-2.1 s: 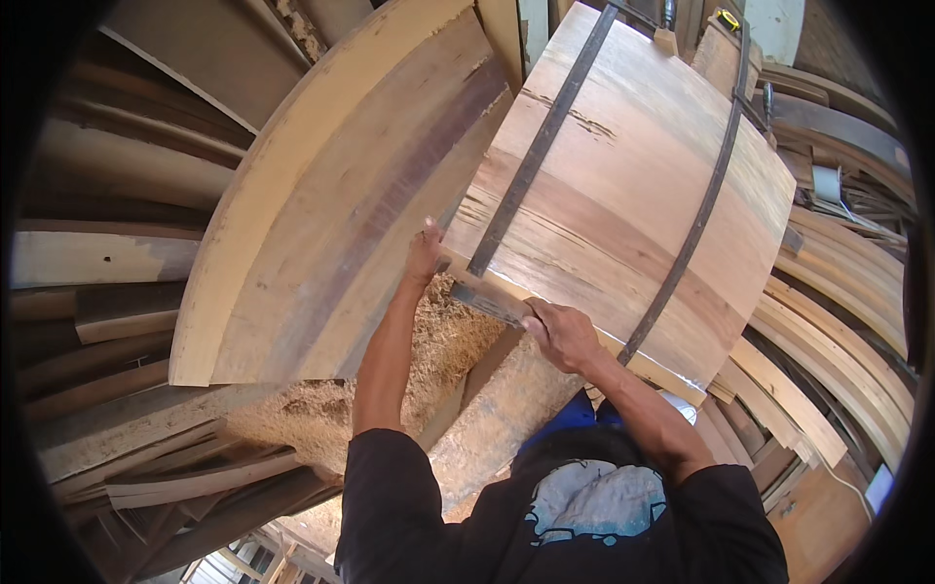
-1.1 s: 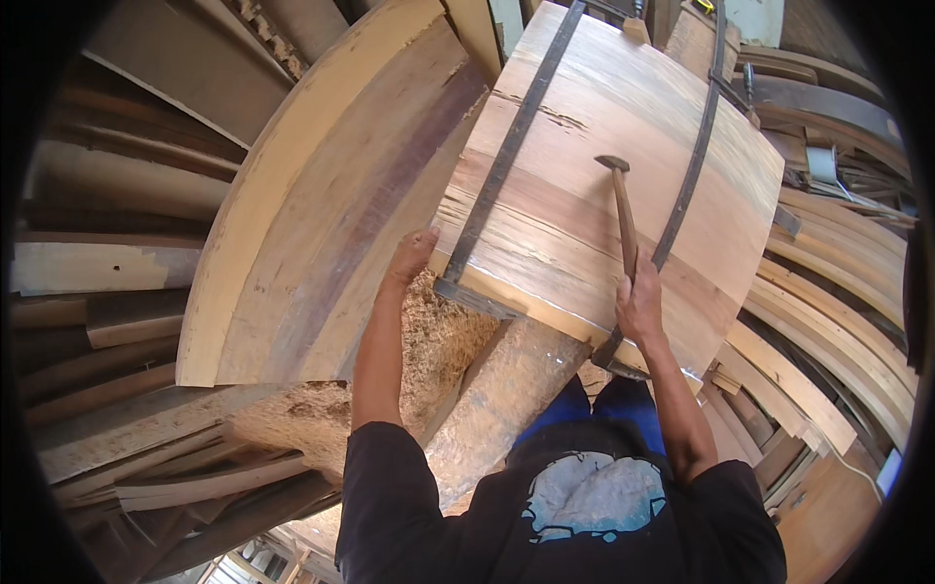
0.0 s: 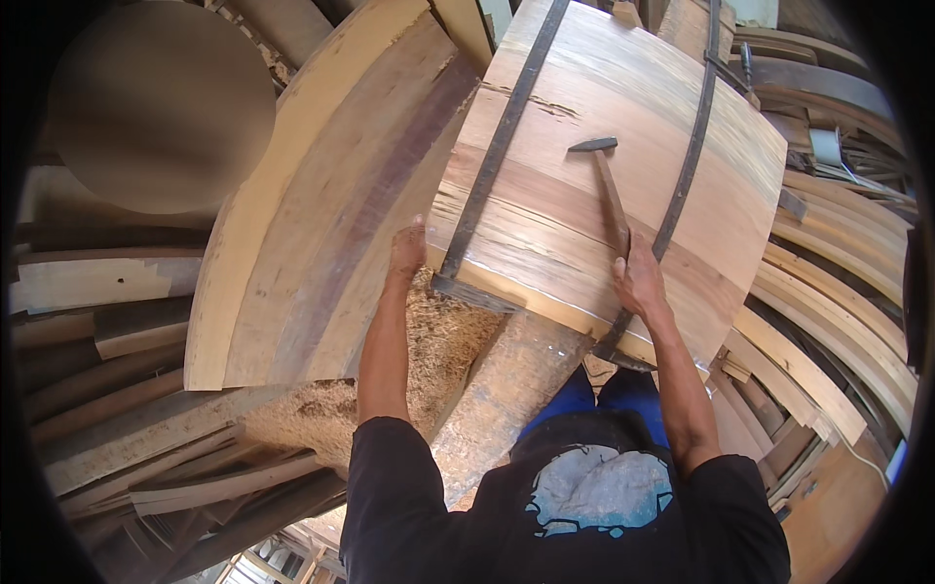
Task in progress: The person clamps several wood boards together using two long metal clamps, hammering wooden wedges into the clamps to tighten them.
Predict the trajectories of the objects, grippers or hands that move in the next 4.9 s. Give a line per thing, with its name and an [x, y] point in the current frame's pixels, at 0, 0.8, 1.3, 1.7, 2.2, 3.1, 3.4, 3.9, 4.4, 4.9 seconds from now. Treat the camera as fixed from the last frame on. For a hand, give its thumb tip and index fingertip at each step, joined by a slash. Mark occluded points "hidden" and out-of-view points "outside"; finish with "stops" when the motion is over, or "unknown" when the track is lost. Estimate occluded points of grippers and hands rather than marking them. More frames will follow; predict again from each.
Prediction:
hammer with wooden handle: [609, 193] [614, 214] [614, 214] [614, 214] [614, 214] [637, 123] [692, 40] [673, 17] [666, 61] [675, 81]
left hand: [424, 215]/[427, 232] [408, 211]/[414, 218] [385, 293]/[372, 312] [507, 314]/[485, 324] [533, 309]/[531, 305] [569, 302]/[553, 311] [567, 289]/[563, 308] [563, 283]/[561, 307] [568, 279]/[572, 306] [461, 321]/[464, 326]
right hand: [628, 261]/[637, 228] [660, 265]/[666, 244] [781, 318]/[781, 307] [808, 298]/[806, 284] [724, 269]/[713, 240] [647, 149]/[633, 129] [707, 63]/[689, 31] [694, 36]/[670, 9] [705, 79]/[678, 60] [678, 17]/[664, 7]

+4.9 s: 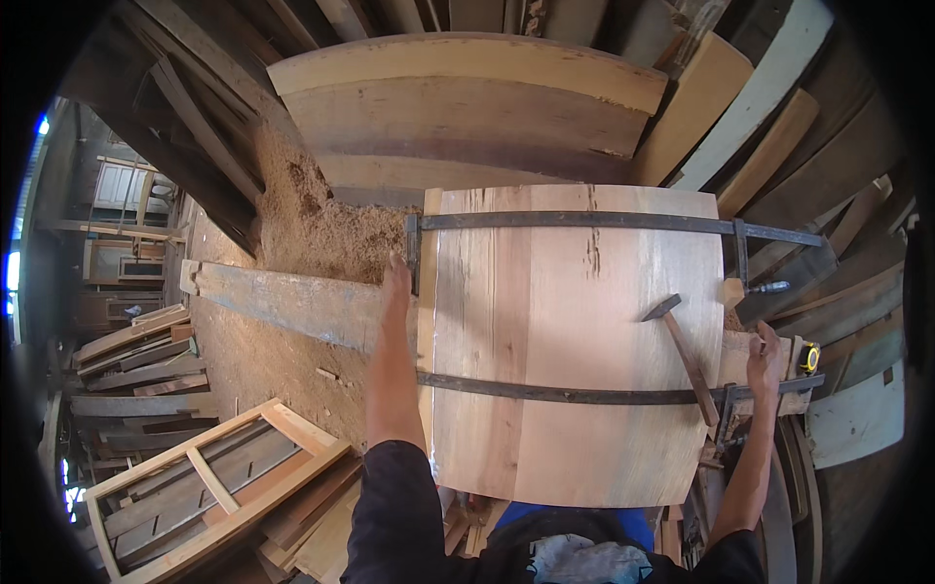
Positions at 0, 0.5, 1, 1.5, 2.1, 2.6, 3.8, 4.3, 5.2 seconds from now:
long metal bar clamp: [599, 219] [599, 219] [616, 226] [618, 231] [600, 232] [594, 230] [594, 254] [597, 245] [616, 239]
left hand: [394, 253]/[394, 260] [404, 240]/[409, 252] [391, 240]/[392, 249] [388, 242]/[392, 245] [392, 242]/[395, 255] [391, 243]/[393, 248] [446, 186]/[435, 194] [443, 181]/[434, 183] [430, 187]/[419, 192]
right hand: [757, 340]/[761, 323] [760, 315]/[768, 313] [768, 277]/[762, 277] [765, 281]/[756, 287] [773, 277]/[766, 286] [779, 274]/[774, 274] [781, 285]/[779, 289] [785, 285]/[779, 279] [772, 272]/[769, 275]

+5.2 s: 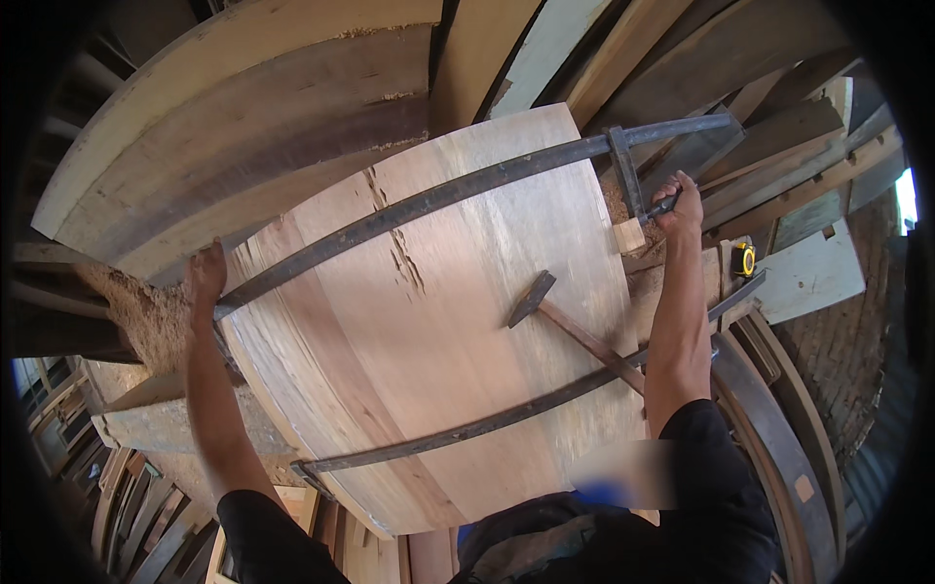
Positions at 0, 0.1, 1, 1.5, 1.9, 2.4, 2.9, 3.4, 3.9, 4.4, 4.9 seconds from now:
long metal bar clamp: [460, 188] [466, 185] [484, 168] [484, 168] [484, 168] [484, 168] [484, 168] [484, 168] [484, 168] [487, 165] [493, 164]
left hand: [223, 240]/[218, 246] [222, 236]/[219, 241] [217, 236]/[206, 239] [464, 317]/[441, 294] [454, 310]/[425, 294] [457, 307]/[420, 302] [462, 310]/[433, 298] [470, 307]/[440, 293] [474, 304]/[445, 290] [527, 291]/[483, 262] [623, 256]/[605, 221]
right hand: [680, 170]/[676, 174] [679, 170]/[678, 177] [643, 227]/[625, 214] [661, 236]/[670, 224] [639, 235]/[617, 216] [607, 267]/[579, 254] [589, 272]/[575, 253] [587, 268]/[573, 251] [692, 187]/[691, 184] [666, 166]/[662, 176] [662, 174]/[658, 183]

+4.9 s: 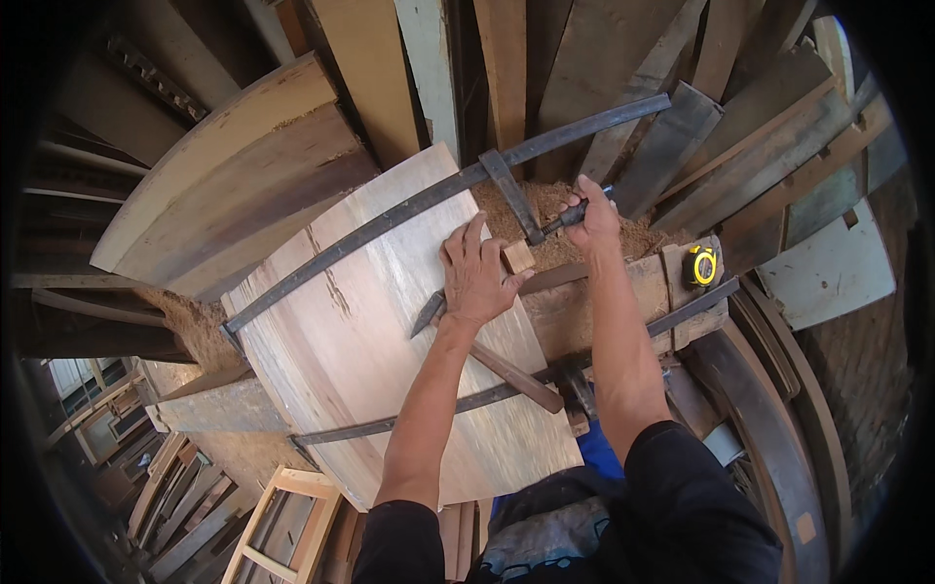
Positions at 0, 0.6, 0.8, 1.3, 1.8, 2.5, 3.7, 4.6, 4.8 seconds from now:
long metal bar clamp: [431, 196] [433, 200] [432, 201] [430, 201] [434, 202] [438, 215] [405, 220] [427, 281] [458, 334]
small wooden block: [517, 257] [517, 259] [517, 260] [517, 261] [507, 250] [571, 248] stops
left hand: [526, 274]/[502, 243] [525, 273]/[502, 248] [526, 274]/[504, 249] [521, 279]/[508, 252] [515, 272]/[509, 258] [350, 283]/[315, 274] [245, 340]/[248, 340] [266, 403]/[268, 414] [282, 434]/[282, 441]
right hand: [588, 180]/[587, 190] [587, 191]/[589, 197] [579, 187]/[582, 197] [587, 178]/[585, 188] [586, 180]/[587, 189] [518, 193]/[545, 159] [501, 169]/[508, 187] [541, 219]/[553, 239] [572, 289]/[584, 310]

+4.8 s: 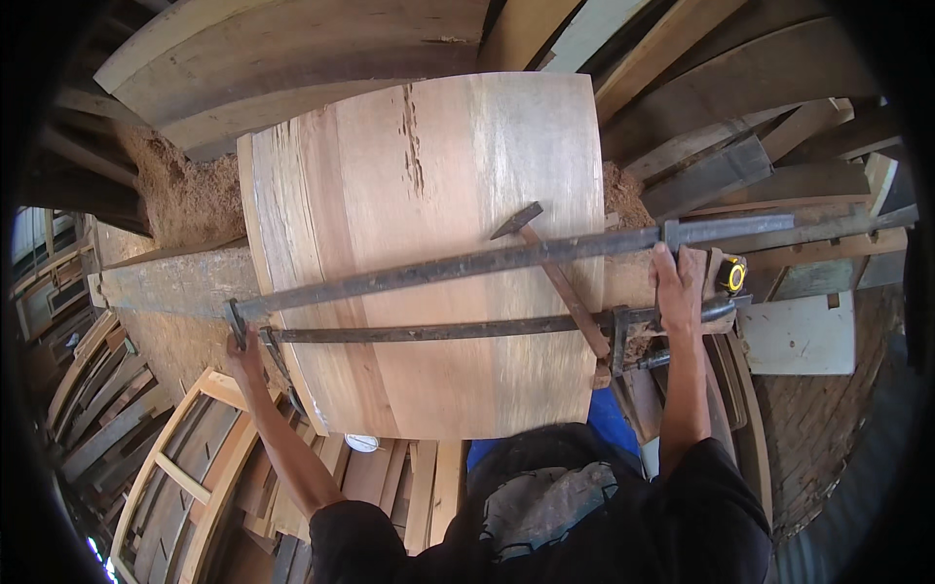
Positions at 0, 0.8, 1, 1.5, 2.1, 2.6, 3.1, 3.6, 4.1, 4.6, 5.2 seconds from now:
long metal bar clamp: [504, 258] [513, 396] [512, 403] [533, 395] [505, 406] stops
small wooden block: [614, 221] [614, 221] [614, 221] [614, 221] [614, 221] hidden hidden hidden [694, 309] [707, 326] [705, 326]
left hand: [251, 326]/[246, 336] [295, 394]/[284, 387] [299, 395]/[284, 390] [348, 344]/[313, 328] [392, 310]/[359, 288] [408, 305]/[372, 280] [411, 303]/[368, 278] [408, 305]/[371, 279] [409, 301]/[374, 276] [410, 293]/[374, 270] [408, 292]/[372, 271]
right hand: [662, 246]/[660, 268] [622, 398]/[621, 411] [619, 408]/[616, 426] [613, 394]/[614, 393] [665, 225]/[670, 226] [594, 203]/[595, 195] [594, 214]/[600, 210] [606, 172]/[606, 161] [694, 343]/[700, 342] [688, 342]/[710, 318] [650, 377]/[660, 374]

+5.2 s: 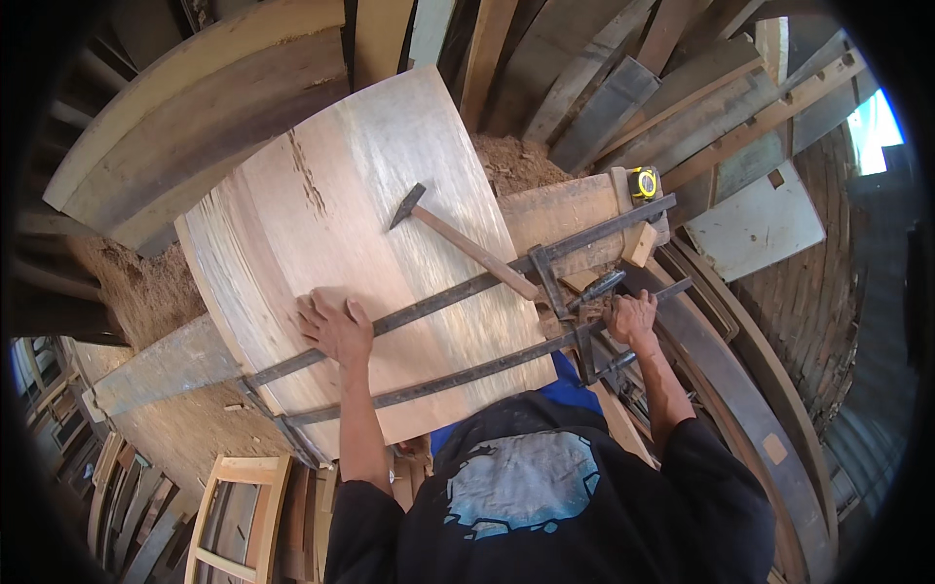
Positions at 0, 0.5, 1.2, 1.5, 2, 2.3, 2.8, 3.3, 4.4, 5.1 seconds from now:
long metal bar clamp: [460, 292] [451, 295] [430, 308] [442, 304] [464, 294] [457, 297] [463, 296] [459, 297] [449, 320] [440, 356]
left hand: [349, 302]/[312, 292] [315, 320]/[278, 318] [264, 397]/[267, 402] [263, 397]/[263, 405] [264, 389]/[264, 396] [256, 400]/[259, 401] [261, 395]/[261, 395] [257, 398]/[255, 406] [262, 399]/[263, 409] [257, 412]/[258, 417]
right hand: [608, 313]/[619, 308] [615, 260]/[608, 271] [617, 256]/[607, 267] [609, 256]/[603, 268] [614, 260]/[608, 273] [606, 257]/[599, 269] [616, 264]/[606, 278] [594, 267]/[588, 275] [553, 296]/[561, 270] [560, 332]/[572, 307]

